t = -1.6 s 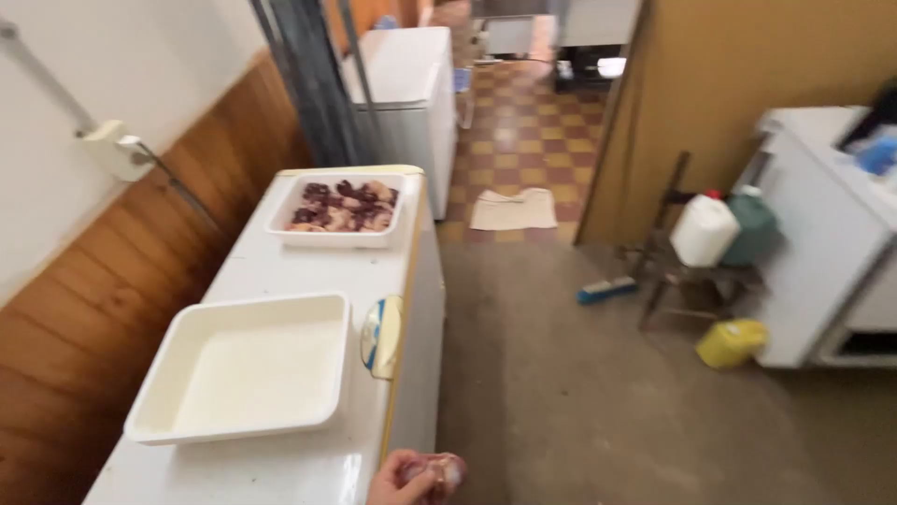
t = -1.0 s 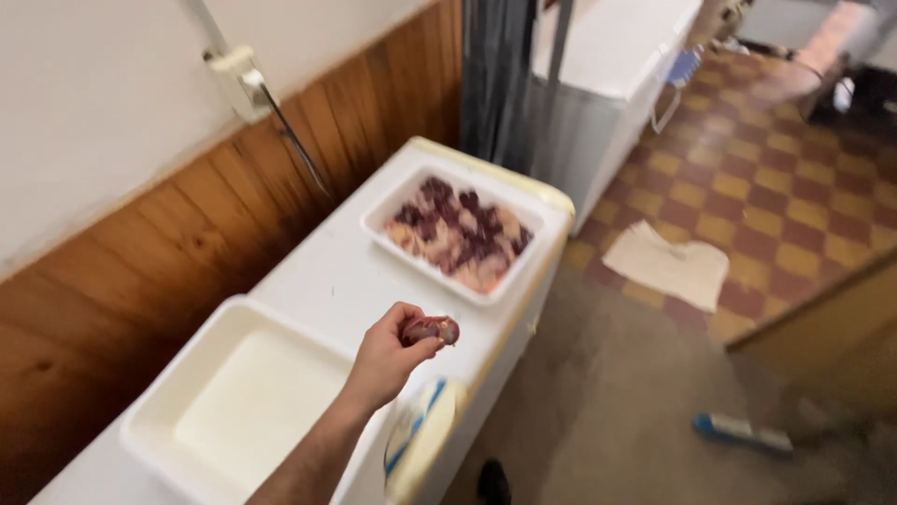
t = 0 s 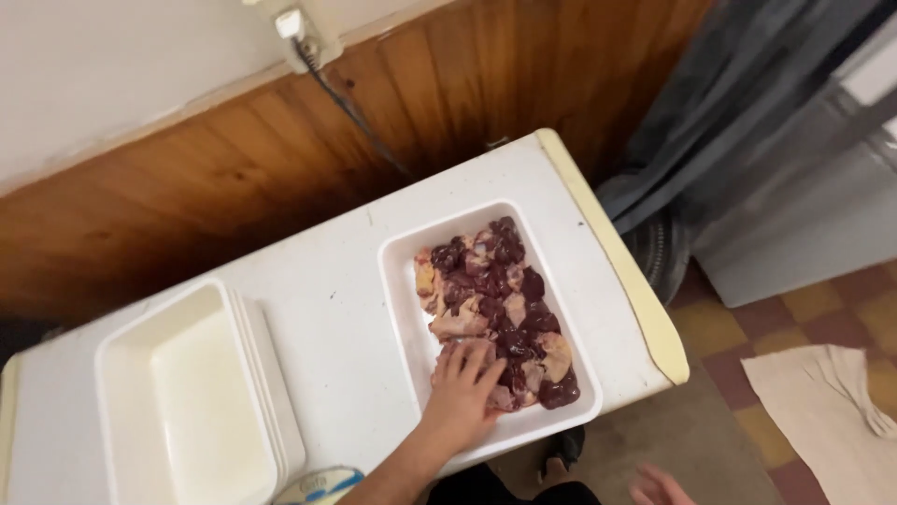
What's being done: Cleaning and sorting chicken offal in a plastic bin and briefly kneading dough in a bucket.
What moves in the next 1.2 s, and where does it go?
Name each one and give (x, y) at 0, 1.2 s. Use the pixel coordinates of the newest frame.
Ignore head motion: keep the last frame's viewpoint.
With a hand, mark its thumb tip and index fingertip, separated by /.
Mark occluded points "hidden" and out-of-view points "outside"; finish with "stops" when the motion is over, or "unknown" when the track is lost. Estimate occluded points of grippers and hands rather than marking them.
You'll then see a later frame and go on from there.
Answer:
left hand: (503, 410)/(506, 358) (518, 355)/(540, 346)

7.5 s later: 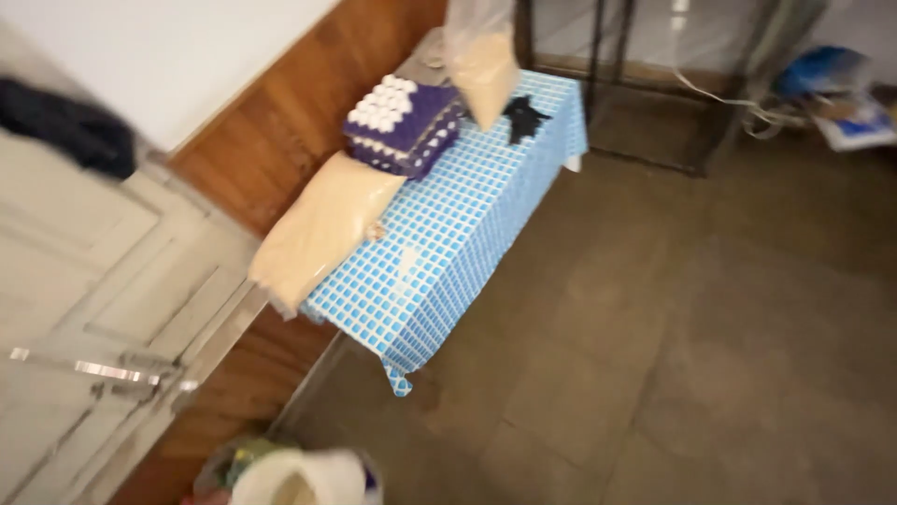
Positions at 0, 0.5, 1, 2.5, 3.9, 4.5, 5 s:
white plastic bucket: (306, 484) (390, 278) (385, 208) (392, 219) stops
beige cleaning cloth with stripes: hidden (416, 279) (416, 279) (396, 208) (406, 220) (407, 215) (417, 232)
left hand: outside/(244, 448) (356, 238)/(358, 255) (385, 175)/(382, 188) (365, 192)/(378, 189) (371, 204)/(374, 211) (361, 198)/(382, 202) (375, 190)/(373, 198)

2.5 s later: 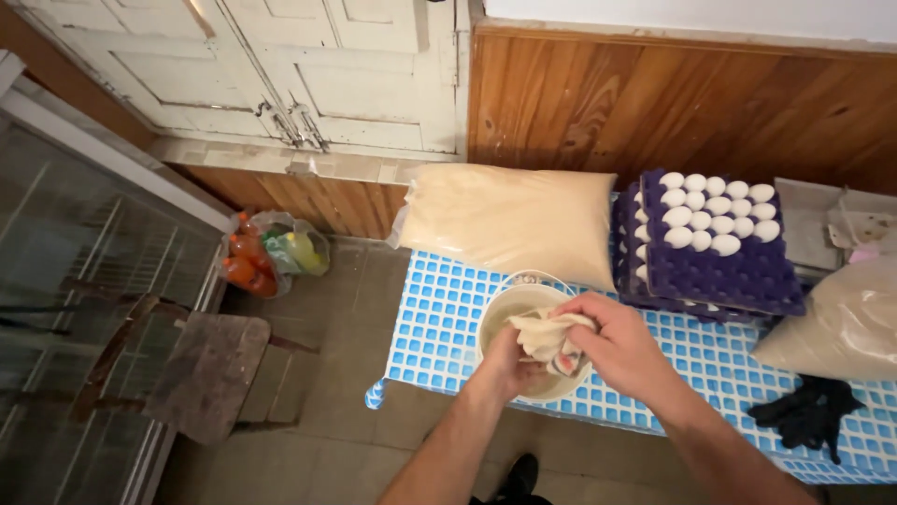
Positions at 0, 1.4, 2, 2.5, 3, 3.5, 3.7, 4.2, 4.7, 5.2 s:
beige cleaning cloth with stripes: (549, 338) (549, 336) (555, 337) (539, 358) (533, 346) (566, 351) (568, 366) (540, 350) (535, 349) (543, 331)
left hand: (535, 317)/(553, 324) (523, 334)/(523, 328) (528, 310)/(545, 323) (553, 313)/(543, 312) (533, 316)/(537, 314) (550, 364)/(576, 318) (550, 351)/(581, 330) (544, 332)/(547, 325) (544, 352)/(533, 356) (559, 351)/(549, 337)
right hand: (578, 328)/(554, 320) (563, 338)/(564, 334) (540, 336)/(543, 320) (527, 350)/(526, 348) (528, 360)/(543, 346) (558, 347)/(554, 333) (550, 358)/(539, 354) (525, 366)/(536, 345) (538, 356)/(546, 336) (551, 324)/(545, 313)

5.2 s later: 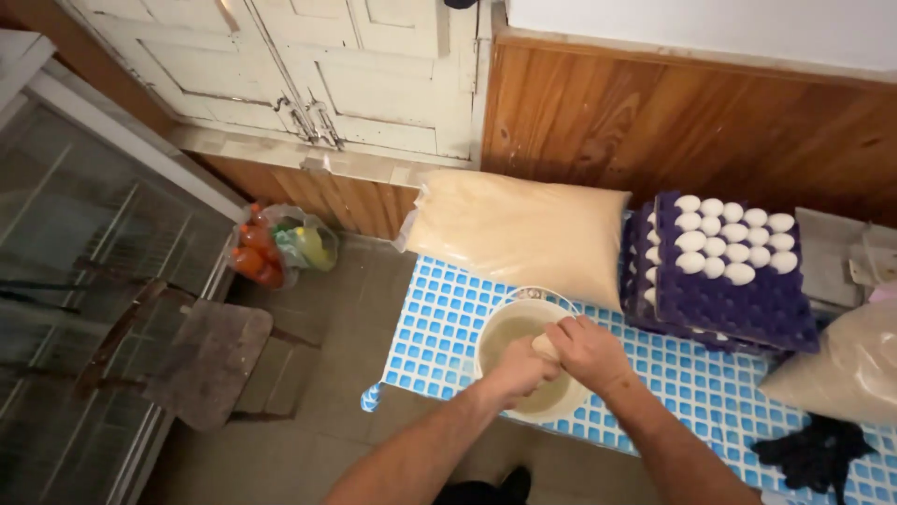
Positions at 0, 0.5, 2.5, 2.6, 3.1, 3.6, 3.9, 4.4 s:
left hand: (562, 370)/(553, 355) (552, 379)/(543, 336) unknown
right hand: (556, 341)/(550, 330) (567, 370)/(566, 337) unknown

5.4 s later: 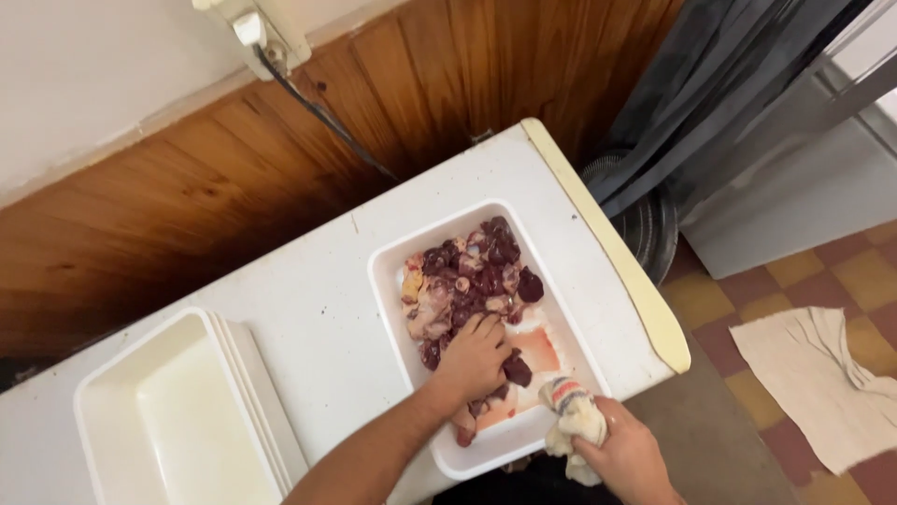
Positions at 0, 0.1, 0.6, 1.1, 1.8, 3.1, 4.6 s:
white plastic bin of chicken offal: (485, 334) (484, 335) (454, 326) (454, 326) (454, 326) (454, 326) (476, 314)
beige cleaning cloth with stripes: (575, 425) (572, 426) (498, 341) (521, 353) (542, 380) (482, 398) (546, 350)
left hand: (507, 372)/(507, 347) (500, 370)/(503, 350) (472, 356)/(479, 336) (450, 397)/(447, 343) (418, 354)/(417, 327) (418, 376)/(462, 341) (473, 334)/(477, 315)
right hand: (575, 441)/(582, 406) (575, 433)/(579, 404) (500, 375)/(509, 332) (496, 393)/(501, 351) (507, 395)/(516, 397) (469, 436)/(452, 417) (529, 387)/(536, 385)

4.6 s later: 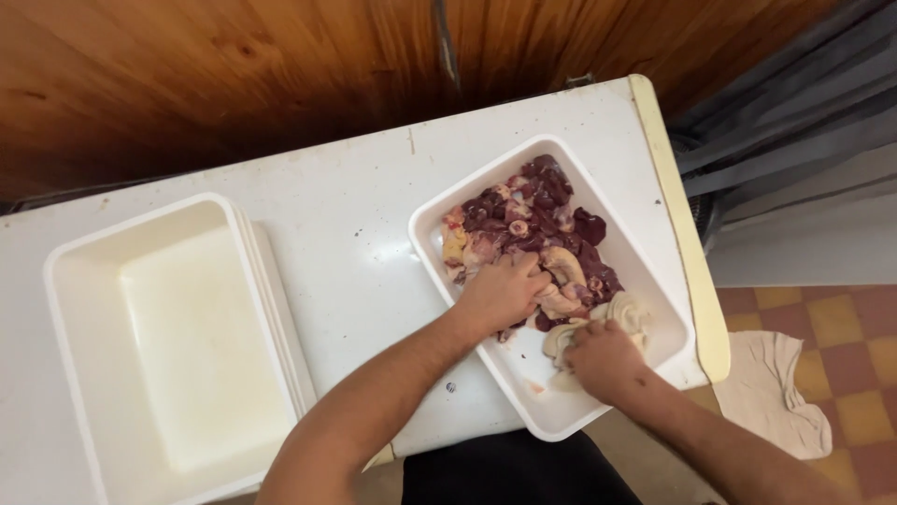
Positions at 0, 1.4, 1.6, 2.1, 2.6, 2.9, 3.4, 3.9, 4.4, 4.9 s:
beige cleaning cloth with stripes: (600, 334) (665, 340) (664, 325) (609, 303) (601, 329) (542, 355) (611, 356) (589, 360) (552, 397) (596, 362)
left hand: (532, 301)/(542, 282) (569, 360)/(585, 326) (574, 375)/(580, 366) (545, 344)/(536, 345) (523, 347)/(521, 334) (521, 346)/(520, 335) (520, 343)/(520, 335) (542, 380)/(548, 361) (529, 344)/(531, 339) (621, 244)/(603, 198)
right hand: (573, 366)/(578, 365) (667, 316)/(626, 314) (702, 286)/(651, 279) (613, 335)/(618, 313) (575, 365)/(591, 346) (526, 399)/(528, 377) (592, 363)/(604, 365) (585, 380)/(580, 330) (571, 402)/(553, 386) (623, 382)/(615, 364)

